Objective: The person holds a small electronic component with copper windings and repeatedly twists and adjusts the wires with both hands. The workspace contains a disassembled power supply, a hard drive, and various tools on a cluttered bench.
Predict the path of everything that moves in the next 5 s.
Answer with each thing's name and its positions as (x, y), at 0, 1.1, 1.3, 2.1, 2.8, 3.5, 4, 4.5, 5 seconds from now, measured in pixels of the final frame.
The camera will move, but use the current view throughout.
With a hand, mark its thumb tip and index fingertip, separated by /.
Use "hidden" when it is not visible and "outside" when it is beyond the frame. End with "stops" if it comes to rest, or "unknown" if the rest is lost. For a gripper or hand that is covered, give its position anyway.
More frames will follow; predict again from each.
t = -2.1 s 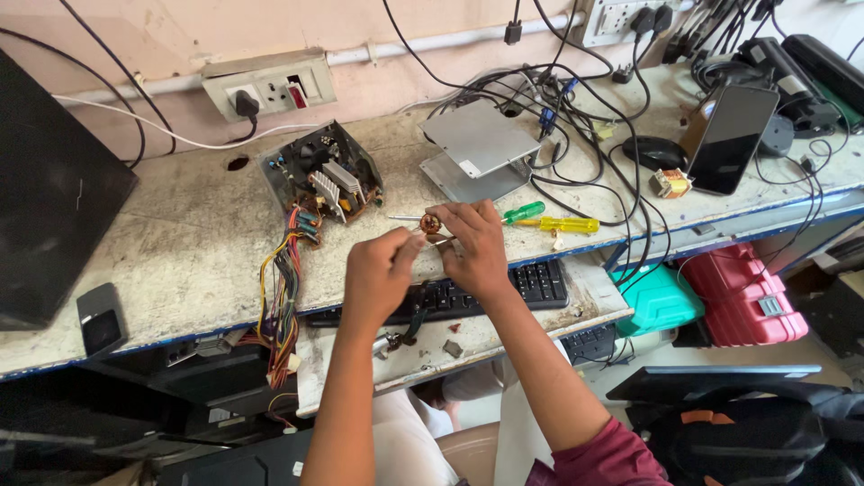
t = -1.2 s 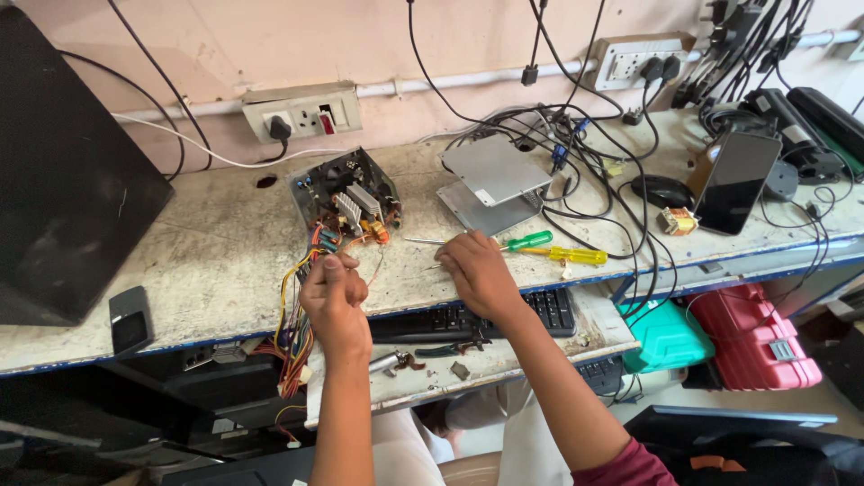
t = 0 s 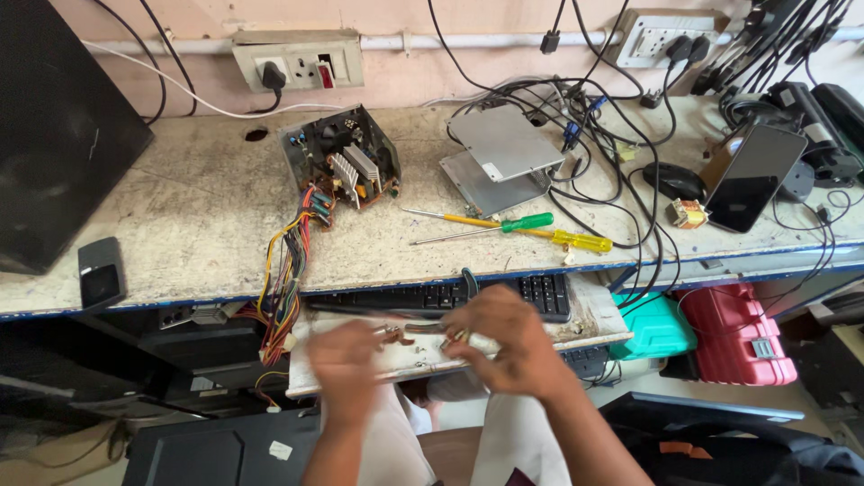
small copper-wound toroidal coil: (458, 335) (500, 293) (496, 287) (485, 291) (477, 287) (468, 281) (470, 256) (473, 241) (461, 275)
left hand: (380, 321)/(355, 355) (373, 315)/(388, 350) (283, 292)/(306, 333) (104, 382)/(192, 352) (448, 308)/(463, 276) (435, 292)/(449, 280) (466, 280)/(455, 237) (460, 263)/(445, 234) (452, 290)/(449, 253)
right hand: (455, 354)/(455, 331) (480, 313)/(485, 290) (481, 302)/(484, 285) (483, 303)/(479, 281) (476, 306)/(478, 278) (466, 300)/(462, 271) (471, 269)/(490, 250) (481, 252)/(468, 238) (468, 283)/(458, 269)

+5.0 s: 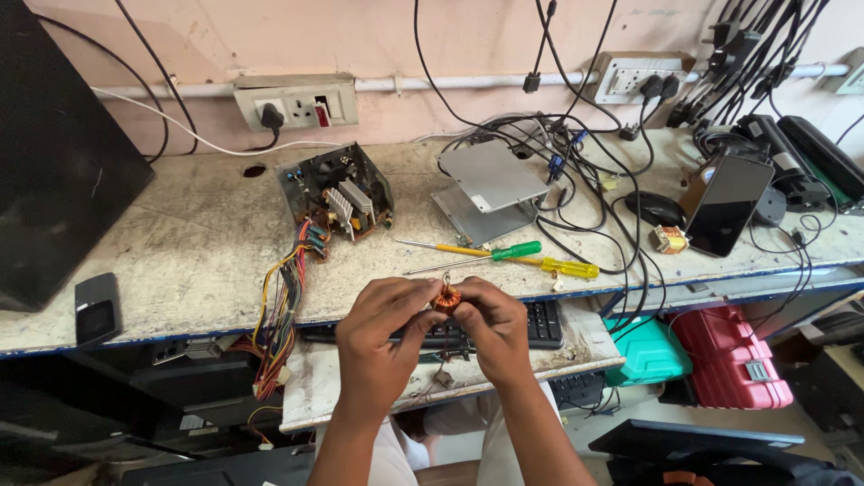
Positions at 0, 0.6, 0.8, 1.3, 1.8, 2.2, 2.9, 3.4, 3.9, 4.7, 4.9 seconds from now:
small copper-wound toroidal coil: (447, 298) (418, 300) (431, 320) (430, 324) (445, 310) (442, 325) (448, 323) (416, 320) (408, 318) (405, 313) (400, 300)
left hand: (438, 312)/(436, 276) (407, 313)/(404, 291) (419, 330)/(416, 315) (413, 333)/(407, 339) (435, 331)/(425, 329) (433, 340)/(427, 350) (420, 336)/(418, 327) (431, 335)/(409, 304) (426, 341)/(414, 300) (402, 323)/(406, 304) (399, 308)/(397, 290)
right hand: (455, 306)/(444, 292) (438, 329)/(433, 316) (439, 329)/(431, 326) (439, 337)/(432, 332) (456, 321)/(446, 317) (455, 326)/(451, 323) (459, 322)/(448, 318) (456, 315)/(453, 302) (430, 310)/(429, 320) (413, 326)/(424, 318) (413, 311)/(418, 305)

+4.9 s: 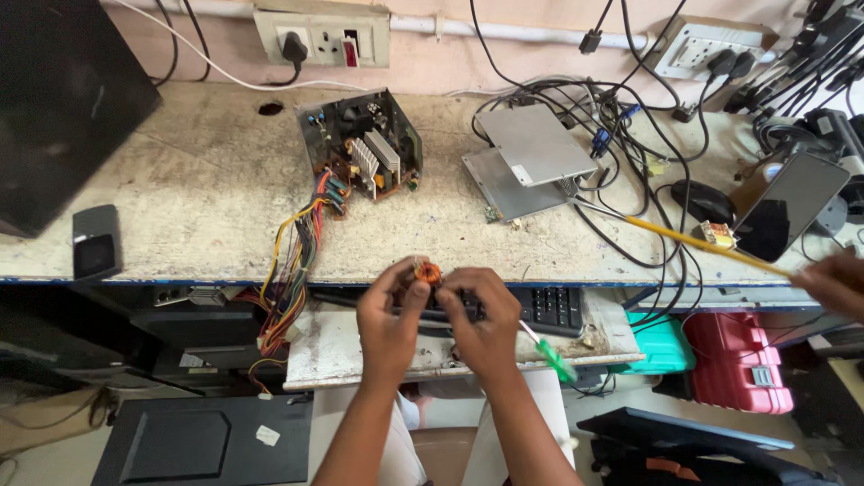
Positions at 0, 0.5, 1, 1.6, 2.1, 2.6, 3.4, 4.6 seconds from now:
small copper-wound toroidal coil: (428, 274) (439, 209) (445, 226) (447, 230) (445, 227) (443, 230) (434, 224) (437, 218)
left hand: (426, 283)/(423, 261) (435, 210)/(443, 189) (447, 225)/(441, 226) (448, 227)/(445, 234) (442, 228)/(442, 231) (438, 223)/(432, 235) (435, 236)/(446, 213) (441, 234)/(450, 200)
right hand: (442, 289)/(448, 283) (453, 219)/(457, 207) (452, 242)/(449, 217) (458, 232)/(451, 218) (456, 238)/(454, 215) (452, 247)/(466, 235) (441, 246)/(442, 245) (451, 239)/(438, 242)

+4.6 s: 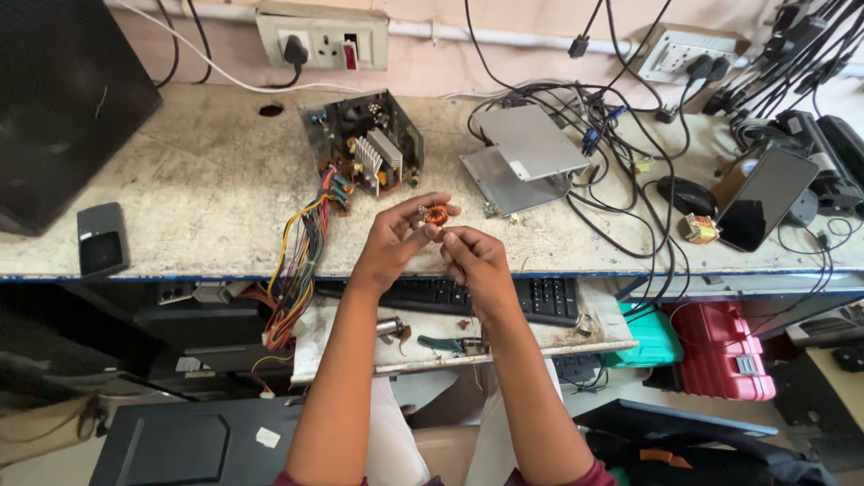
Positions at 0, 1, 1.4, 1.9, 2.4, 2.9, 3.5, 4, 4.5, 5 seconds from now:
small copper-wound toroidal coil: (436, 216) (435, 214) (438, 213) (434, 210) (446, 221) (450, 216) (450, 229) stops
left hand: (440, 231)/(447, 199) (429, 220)/(445, 202) (435, 223)/(449, 202) (428, 217)/(445, 199) (442, 228)/(453, 211) (448, 224)/(455, 209) (452, 239)/(456, 219) (453, 236)/(462, 222) (460, 249)/(460, 228) (459, 246)/(460, 223)
right hand: (450, 237)/(437, 241) (447, 247)/(436, 249) (441, 234)/(435, 249) (448, 240)/(436, 251) (447, 232)/(443, 249) (465, 223)/(472, 204) (463, 229)/(462, 215) (467, 199)/(461, 198) (469, 234)/(474, 227) (472, 193)/(473, 199)

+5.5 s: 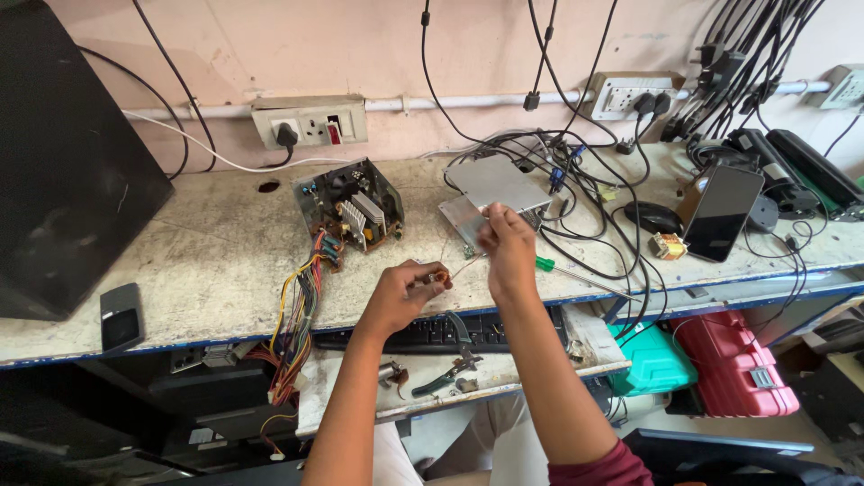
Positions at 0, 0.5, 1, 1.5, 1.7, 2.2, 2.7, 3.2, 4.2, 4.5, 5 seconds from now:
small copper-wound toroidal coil: (440, 275) (439, 277) (439, 281) (434, 273) (432, 272) (427, 265) stops
left hand: (444, 288)/(445, 268) (441, 292)/(444, 270) (439, 293)/(441, 274) (433, 280)/(440, 272) (431, 276)/(436, 269) (427, 273)/(433, 266) (419, 266)/(428, 255) (423, 269)/(428, 255) (425, 270)/(430, 261) (428, 277)/(430, 265) (420, 269)/(429, 252)
right hand: (496, 200)/(485, 208) (490, 214)/(482, 224) (479, 238)/(476, 225) (678, 189)/(631, 219) (677, 197)/(637, 215) (525, 260)/(527, 267) (439, 275)/(444, 271) (437, 269)/(440, 266) (450, 262)/(447, 273) (436, 288)/(451, 295) (439, 279)/(435, 292)

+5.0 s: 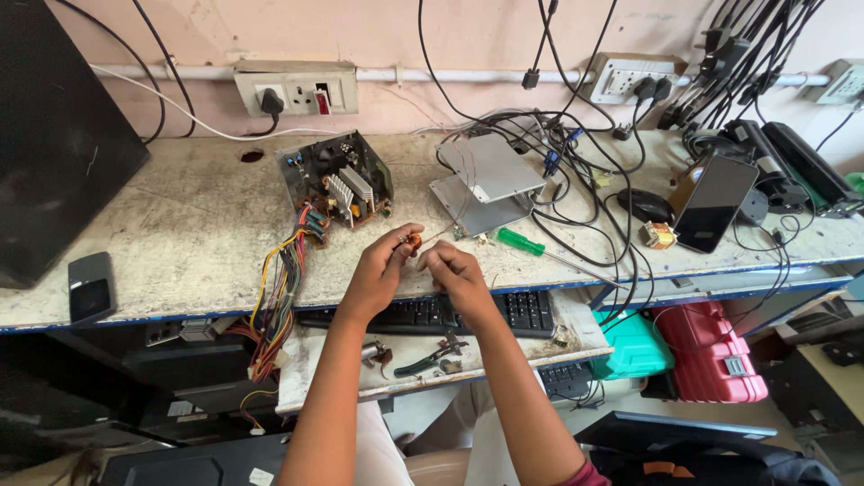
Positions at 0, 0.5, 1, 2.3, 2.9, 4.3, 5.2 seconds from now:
small copper-wound toroidal coil: (412, 242) (413, 246) (406, 235) (396, 228) (406, 237) (416, 242) (432, 250)
left hand: (409, 247)/(419, 229) (410, 254)/(420, 238) (406, 240)/(410, 228) (394, 232)/(400, 225) (404, 239)/(411, 234) (414, 246)/(416, 239) (362, 299)/(343, 278)
right hand: (429, 257)/(423, 270) (439, 252)/(423, 259) (441, 264)/(430, 273) (564, 340)/(555, 359) (541, 278)/(567, 283) (422, 221)/(412, 227) (440, 222)/(427, 231)

